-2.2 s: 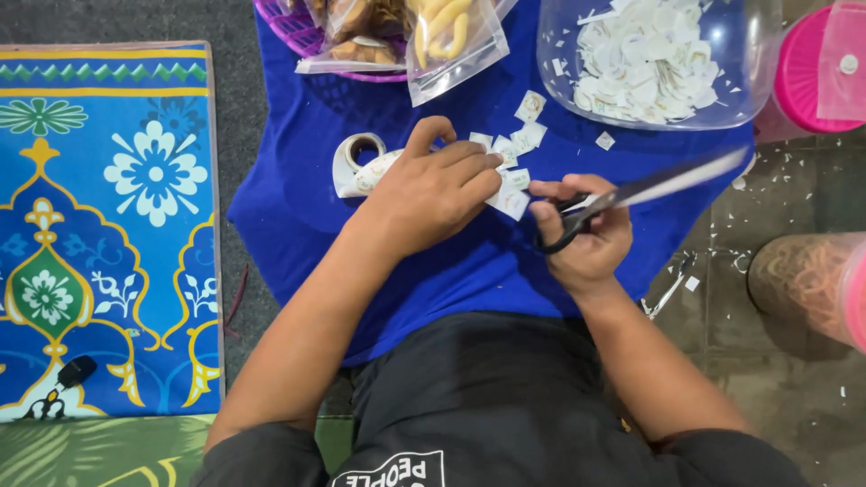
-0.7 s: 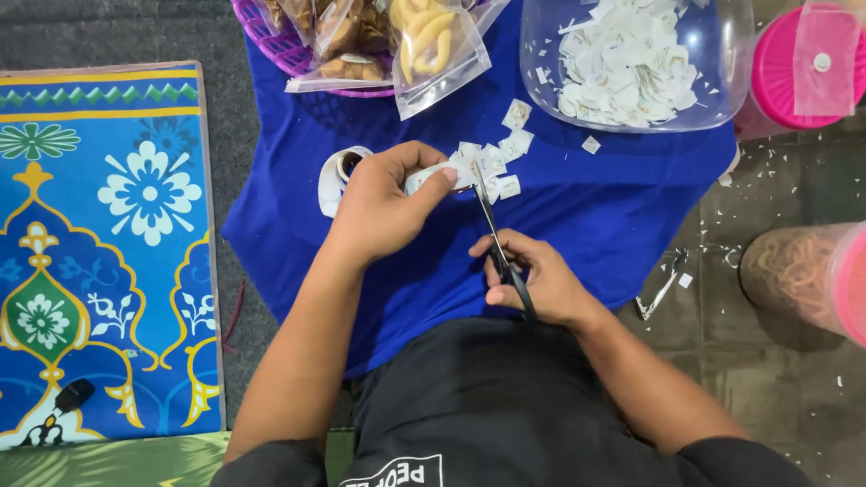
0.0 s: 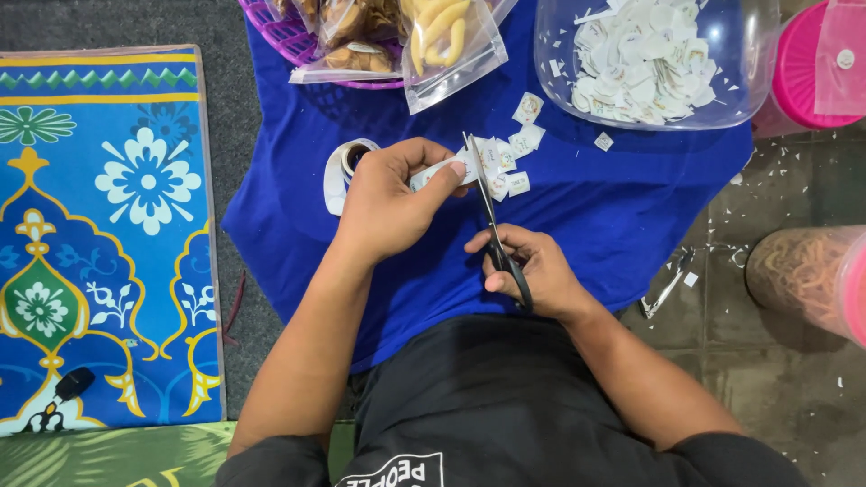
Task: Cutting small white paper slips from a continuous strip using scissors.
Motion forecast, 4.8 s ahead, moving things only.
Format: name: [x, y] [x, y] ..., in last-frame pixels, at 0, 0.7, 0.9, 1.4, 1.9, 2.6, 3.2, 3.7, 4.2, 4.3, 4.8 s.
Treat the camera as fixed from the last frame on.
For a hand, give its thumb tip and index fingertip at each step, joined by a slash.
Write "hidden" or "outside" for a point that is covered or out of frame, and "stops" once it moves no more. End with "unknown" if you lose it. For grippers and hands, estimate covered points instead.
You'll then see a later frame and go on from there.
rolled white paper label strip: [425, 177] [431, 177] [426, 169] [434, 165] [417, 177] [413, 179] [412, 179] [403, 161] [406, 163] [405, 166] [408, 172]
left hand: [455, 170]/[459, 172] [461, 169]/[467, 172] [452, 156]/[462, 153] [423, 153]/[442, 132] [436, 159]/[440, 133] [438, 163]/[438, 129] [424, 172]/[431, 184] [415, 154]/[421, 155] [424, 157]/[431, 165] [425, 160]/[434, 170] [428, 163]/[436, 178]

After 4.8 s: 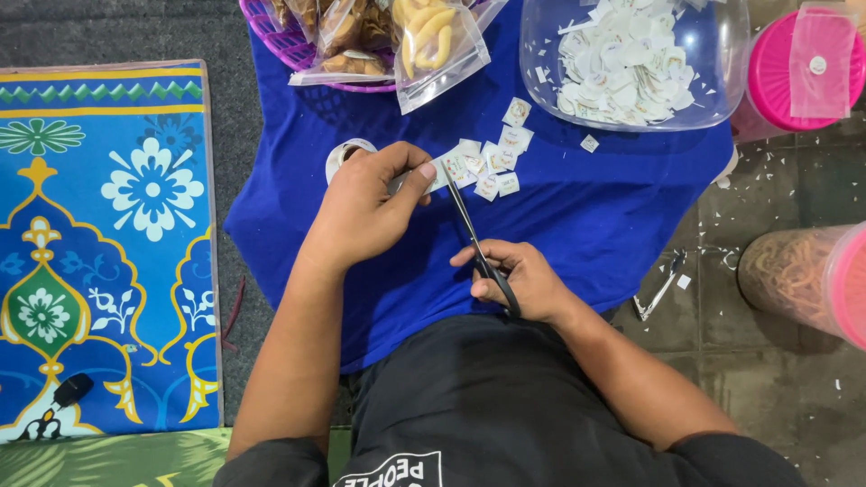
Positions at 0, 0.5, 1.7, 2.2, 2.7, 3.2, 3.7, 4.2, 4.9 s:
rolled white paper label strip: [405, 181] [405, 184] [387, 172] [398, 184] [402, 185] [401, 194] [401, 192] [405, 193] [392, 172]
left hand: [424, 173]/[431, 187] [421, 179]/[424, 179] [398, 159]/[402, 146] [411, 175]/[418, 142] [414, 178]/[422, 138] [407, 189]/[425, 165] [408, 186]/[430, 162] [410, 192]/[418, 131] [404, 173]/[414, 154]

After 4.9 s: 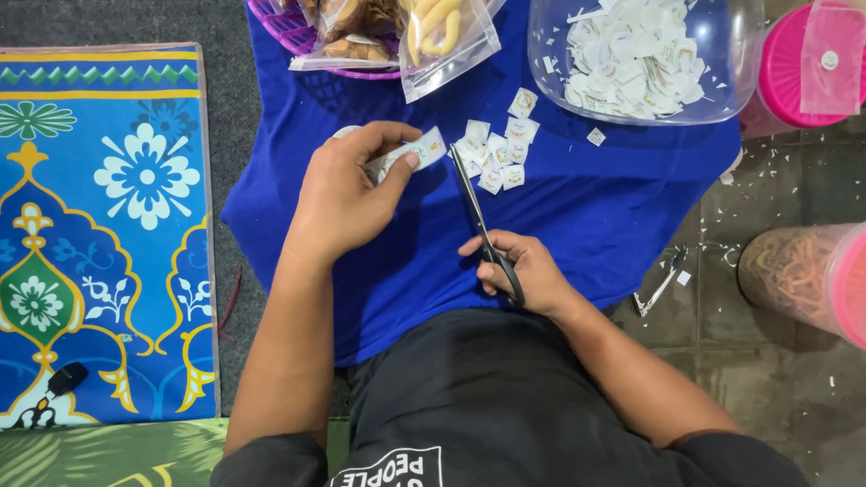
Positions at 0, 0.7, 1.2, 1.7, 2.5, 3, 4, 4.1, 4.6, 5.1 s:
black-handled scissors: [482, 230] [472, 236] [470, 236] [474, 233] [469, 236] [461, 233] [472, 224] [470, 226] [458, 234] [454, 230]
left hand: [407, 163]/[417, 143] [417, 170]/[427, 151] [418, 171]/[428, 153] [406, 165]/[419, 156] [400, 156]/[410, 134] [410, 169]/[421, 151] [397, 173]/[402, 143] [392, 168]/[395, 138] [402, 168]/[401, 134] [400, 164]/[399, 129]
right hand: [477, 270]/[467, 249] [468, 283]/[456, 254] [466, 283]/[455, 256] [468, 278]/[458, 254] [467, 283]/[455, 252] [457, 279]/[447, 253] [463, 263]/[456, 243] [461, 266]/[454, 244] [456, 284]/[445, 252] [449, 280]/[440, 253]

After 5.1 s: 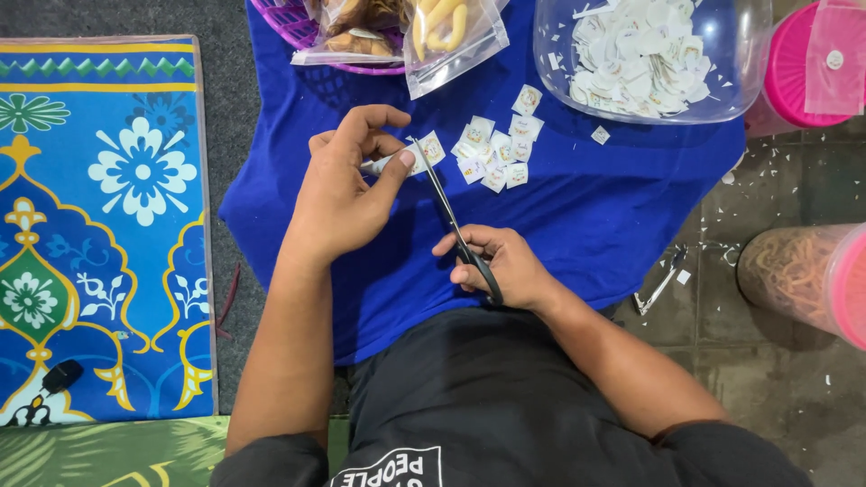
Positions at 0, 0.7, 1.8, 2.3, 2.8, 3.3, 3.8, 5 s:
left hand: [402, 160]/[402, 124] [393, 158]/[391, 153] [410, 161]/[412, 145] [414, 163]/[415, 141] [396, 169]/[397, 154] [399, 160]/[395, 134] [417, 171]/[414, 150] [418, 168]/[422, 145]

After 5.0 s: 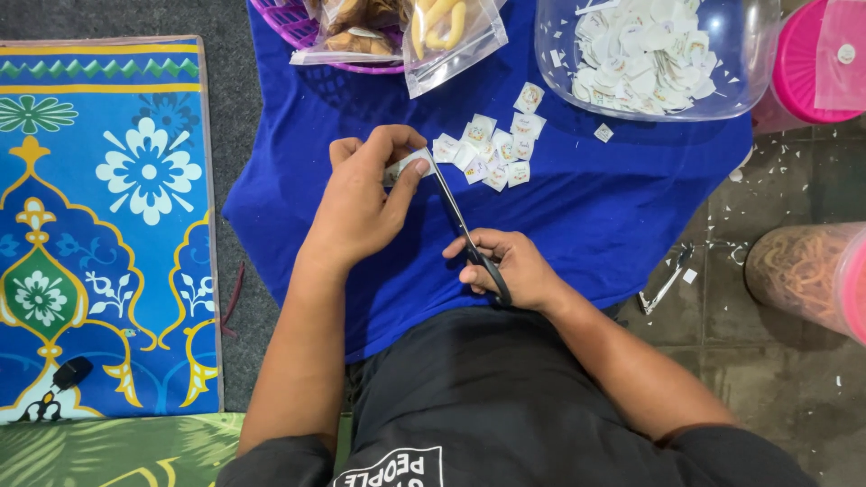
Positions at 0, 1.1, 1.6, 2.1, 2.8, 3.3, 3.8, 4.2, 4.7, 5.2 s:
black-handled scissors: [463, 227] [493, 271] [479, 250] [475, 245] [475, 244] [319, 434] [323, 353] [325, 315] [466, 235] [466, 236]
rolled white paper label strip: [402, 166] [388, 155] [391, 168] [387, 156] [384, 156] [403, 153] [402, 147] [383, 152] [383, 159] [391, 169]
left hand: [418, 166]/[422, 143] [418, 166]/[431, 155] [397, 196]/[408, 153] [389, 170]/[395, 173] [389, 169]/[392, 173] [396, 164]/[395, 159] [395, 159]/[400, 154] [388, 153]/[388, 150] [391, 156]/[388, 157] [405, 169]/[406, 159]
right hand: [461, 276]/[453, 252] [496, 315]/[492, 282] [462, 288]/[462, 253] [463, 279]/[464, 251] [462, 279]/[463, 251] [398, 428]/[370, 348] outside [366, 373]/[354, 314] [463, 288]/[460, 247] [458, 287]/[453, 247]

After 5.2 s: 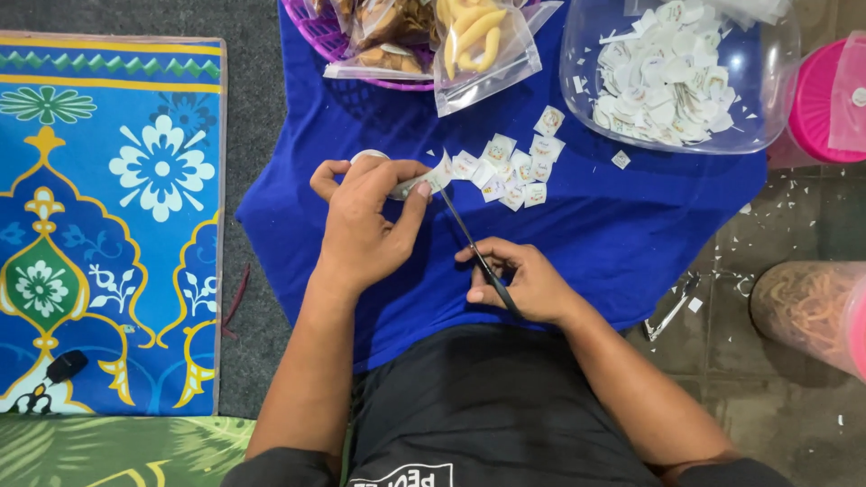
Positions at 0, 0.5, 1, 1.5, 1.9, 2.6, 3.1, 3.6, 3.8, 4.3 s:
black-handled scissors: [476, 252] [486, 245] [483, 238] [478, 231] [478, 230] [477, 229] [479, 227] [475, 234] [470, 237] [468, 233]
rolled white paper label strip: [410, 184] [416, 186] [419, 184] [423, 190] [425, 191] [427, 191] [419, 189] [406, 178] [409, 181] [416, 189]
left hand: [424, 184]/[426, 175] [435, 184]/[433, 165] [439, 181]/[438, 164] [443, 185]/[442, 168] [444, 188]/[444, 171] [446, 187]/[448, 171] [434, 187]/[437, 166] [424, 173]/[421, 156] [431, 178]/[427, 163] [439, 184]/[437, 172]
right hand: [466, 302]/[462, 262] [474, 288]/[466, 251] [476, 286]/[461, 251] [474, 279]/[456, 247] [473, 277]/[455, 247] [472, 276]/[455, 246] [470, 270]/[459, 244] [468, 278]/[456, 244] [463, 285]/[450, 249] [459, 280]/[451, 250]

